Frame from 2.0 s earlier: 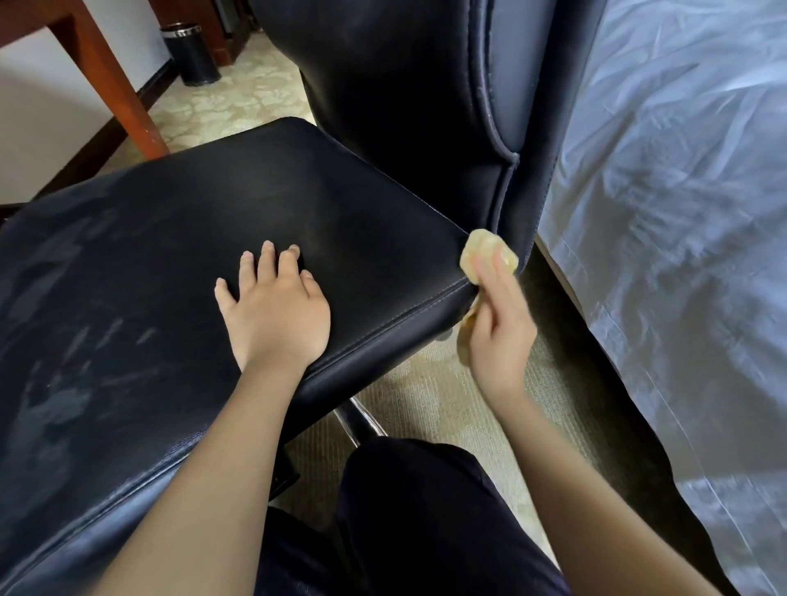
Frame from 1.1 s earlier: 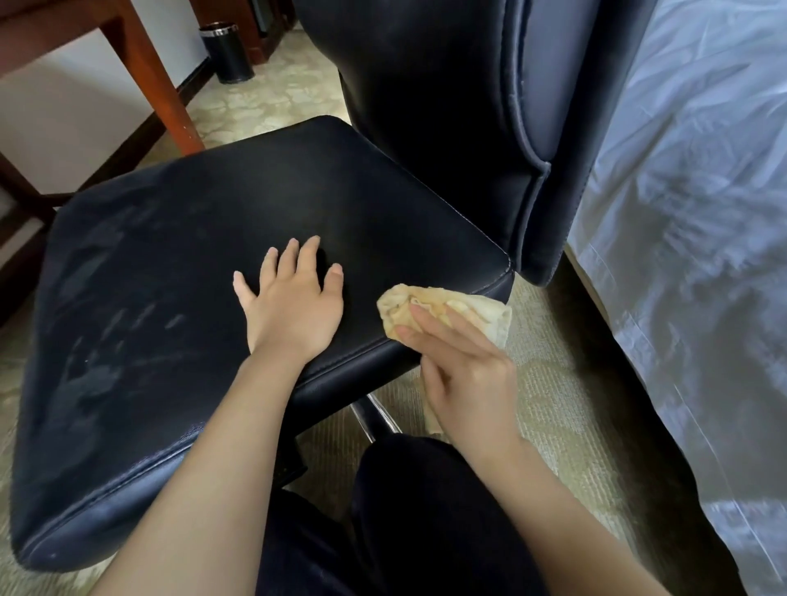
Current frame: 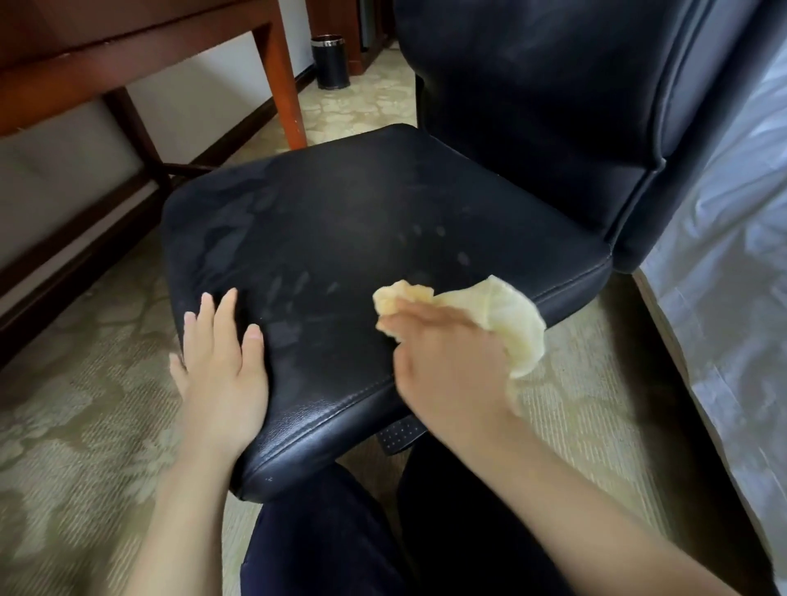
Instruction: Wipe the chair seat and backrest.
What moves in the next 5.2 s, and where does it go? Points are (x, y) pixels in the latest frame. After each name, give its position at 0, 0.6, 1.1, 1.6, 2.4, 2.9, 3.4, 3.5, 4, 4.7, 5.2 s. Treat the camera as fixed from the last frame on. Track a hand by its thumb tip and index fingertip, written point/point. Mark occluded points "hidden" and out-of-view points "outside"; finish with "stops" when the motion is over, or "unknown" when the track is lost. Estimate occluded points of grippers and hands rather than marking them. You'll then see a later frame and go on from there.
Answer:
yellow cleaning cloth: (480, 313) (471, 297) (495, 269) (371, 403) (517, 294) (344, 467) (465, 334) (508, 306) (617, 285) (345, 409) (486, 340)
black leather office chair: (443, 221) (440, 218) (432, 222) (442, 224) (442, 228) (444, 235) (446, 228) (448, 228) (452, 227) (447, 242) (438, 242)
left hand: (246, 325)/(233, 288) (253, 334)/(243, 299) (276, 347)/(270, 312) (268, 345)/(266, 310) (267, 345)/(264, 310) (258, 343)/(260, 308) (250, 342)/(252, 307) (248, 342)/(250, 306) (220, 331)/(234, 297) (263, 321)/(297, 277) (310, 333)/(303, 296)
right hand: (406, 351)/(380, 342) (494, 272)/(451, 257) (489, 256)/(461, 250) (351, 427)/(324, 420) (519, 319)/(488, 289) (324, 501)/(306, 505) (483, 340)/(456, 331) (526, 321)/(497, 300) (600, 310)/(612, 280) (314, 446)/(301, 453) (502, 352)/(476, 340)

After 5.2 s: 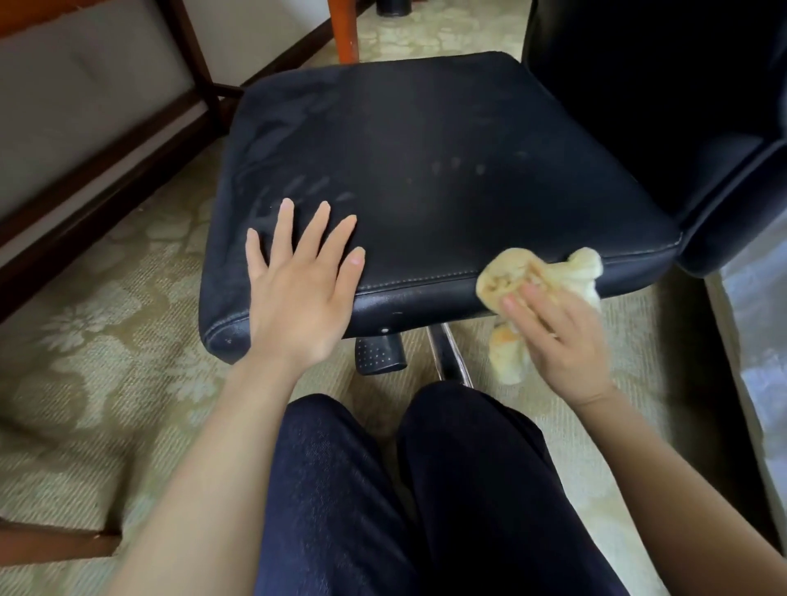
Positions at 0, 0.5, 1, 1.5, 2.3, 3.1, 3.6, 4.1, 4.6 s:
yellow cleaning cloth: (529, 285) (628, 257) (525, 299) (598, 272) (638, 166) (562, 137) (602, 220) (653, 164) (678, 180)
black leather office chair: (498, 166) (493, 175) (490, 176) (496, 178) (484, 164) (457, 139) (444, 138) (409, 133) (407, 144)
left hand: (351, 248)/(346, 213) (309, 233)/(310, 204) (456, 222)/(463, 179) (483, 267)/(474, 213) (578, 216)/(565, 170) (406, 178)/(394, 143) (437, 193)/(415, 160) (482, 214)/(459, 173) (414, 217)/(391, 178)
right hand: (544, 301)/(520, 281) (628, 295)/(619, 252) (461, 329)/(441, 322) (608, 304)/(579, 274) (680, 175)/(652, 154) (535, 152)/(488, 137) (596, 283)/(543, 257) (662, 189)/(617, 172) (603, 175)/(584, 154)

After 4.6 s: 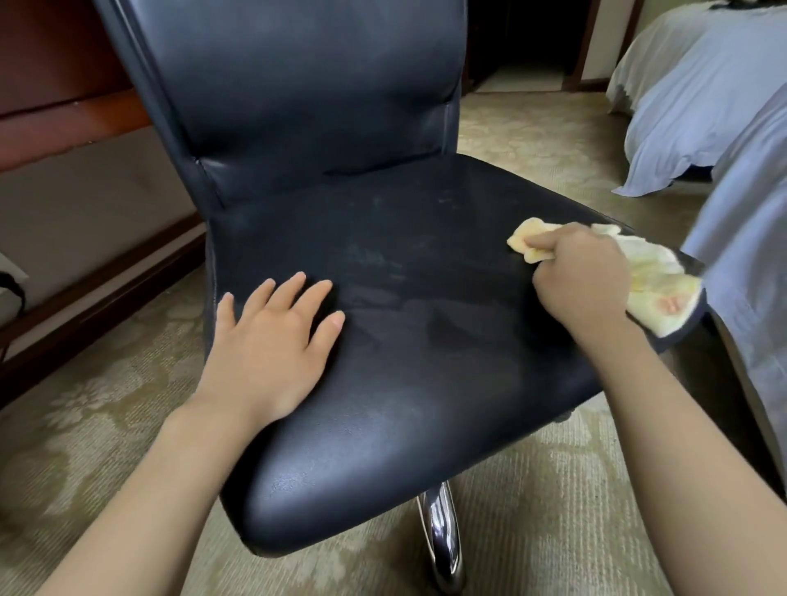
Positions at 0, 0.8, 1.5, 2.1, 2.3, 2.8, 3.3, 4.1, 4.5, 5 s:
yellow cleaning cloth: (627, 268) (393, 347) (189, 3) hidden hidden outside outside outside outside outside
black leather office chair: (387, 234) (387, 238) (321, 177) (318, 150) (318, 150) (318, 150) (318, 150) (320, 151) (325, 159) (337, 162)
left hand: (329, 309)/(321, 270) (249, 308)/(258, 284) outside unknown
right hand: (547, 263)/(529, 242) (353, 368)/(289, 358) outside unknown

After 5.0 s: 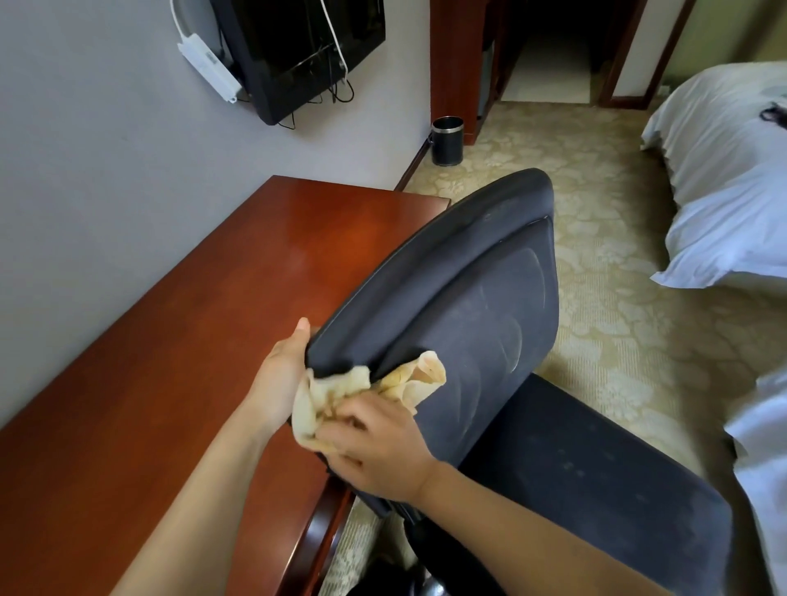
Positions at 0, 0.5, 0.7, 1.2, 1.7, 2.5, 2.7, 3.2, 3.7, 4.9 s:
yellow cleaning cloth: (363, 393) (466, 244) (439, 232) (332, 329) (488, 239) (389, 361) (415, 308) (539, 231) (431, 298) (444, 315)
left hand: (304, 316)/(333, 346) (296, 315)/(319, 346) (295, 314)/(321, 345) (300, 337)/(328, 354) (405, 270)/(402, 229) (406, 267)/(406, 229) (406, 270)/(406, 228) (414, 272)/(408, 227) stops
right hand: (338, 423)/(335, 423) (473, 209)/(479, 199) (427, 235)/(430, 218) (340, 344)/(326, 343) (499, 199)/(499, 186) (374, 379)/(361, 368) (422, 323)/(400, 323) (550, 199)/(551, 191) (399, 317)/(390, 311) (416, 330)/(415, 320)

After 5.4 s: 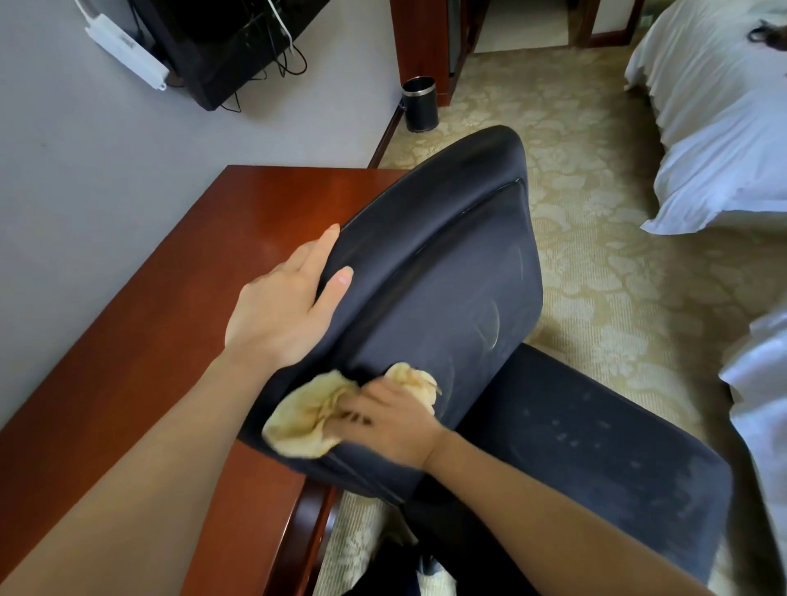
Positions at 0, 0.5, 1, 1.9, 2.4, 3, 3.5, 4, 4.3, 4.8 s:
yellow cleaning cloth: (332, 408) (481, 285) (351, 370) (418, 313) (331, 399) (416, 457) (446, 309) (433, 432) (447, 334) (465, 360)
black leather office chair: (467, 375) (451, 382) (468, 396) (449, 417) (451, 405) (462, 403) (470, 390) (466, 384) (451, 384) (447, 387)
left hand: (341, 269)/(333, 217) (346, 255)/(337, 209) (341, 262)/(329, 216) (251, 347)/(250, 314) (244, 353)/(251, 317) (368, 318)/(373, 264) (392, 307)/(379, 223) (395, 304)/(395, 229) (410, 311)/(413, 236) (453, 278)/(478, 206)
right hand: (354, 402)/(335, 406) (486, 273)/(491, 264) (321, 405)/(316, 386) (409, 307)/(413, 301) (315, 430)/(311, 419) (438, 409)/(436, 412) (431, 310)/(436, 300) (451, 400)/(450, 401) (439, 322)/(433, 323) (456, 363)/(462, 361)

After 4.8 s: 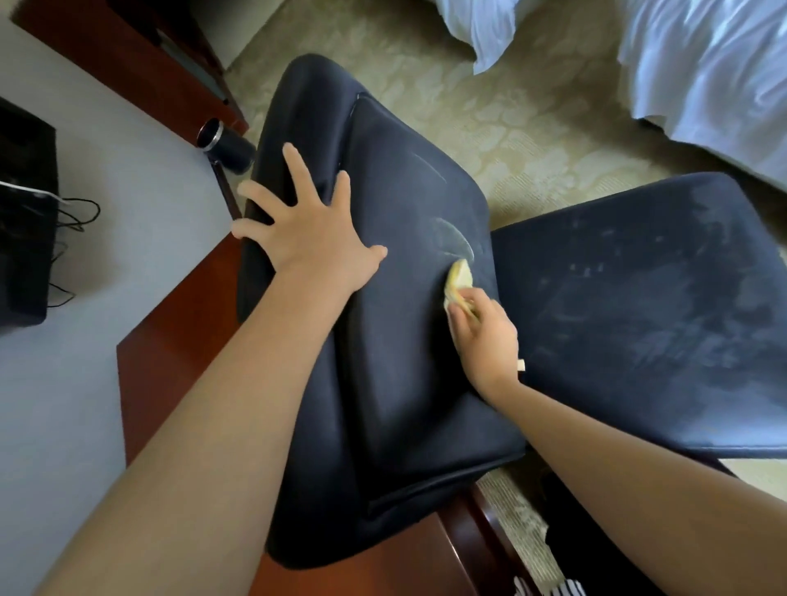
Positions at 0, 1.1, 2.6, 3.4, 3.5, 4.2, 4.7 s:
yellow cleaning cloth: (462, 295) (424, 217) (470, 234) (345, 95) (353, 100) (489, 258) (411, 178)
black leather office chair: (473, 332) (474, 285) (459, 286) (452, 251) (454, 248) (457, 251) (479, 274)
left hand: (382, 241)/(338, 160) (362, 185)/(324, 138) (363, 197)/(325, 132) (364, 185)/(288, 71) (366, 184)/(296, 68) (364, 183)/(286, 78) (360, 184)/(294, 79)
right hand: (458, 305)/(460, 298) (418, 235)/(415, 219) (467, 208)/(473, 202) (335, 100)/(330, 86) (347, 110)/(342, 94) (486, 241)/(492, 238) (403, 184)/(398, 168)

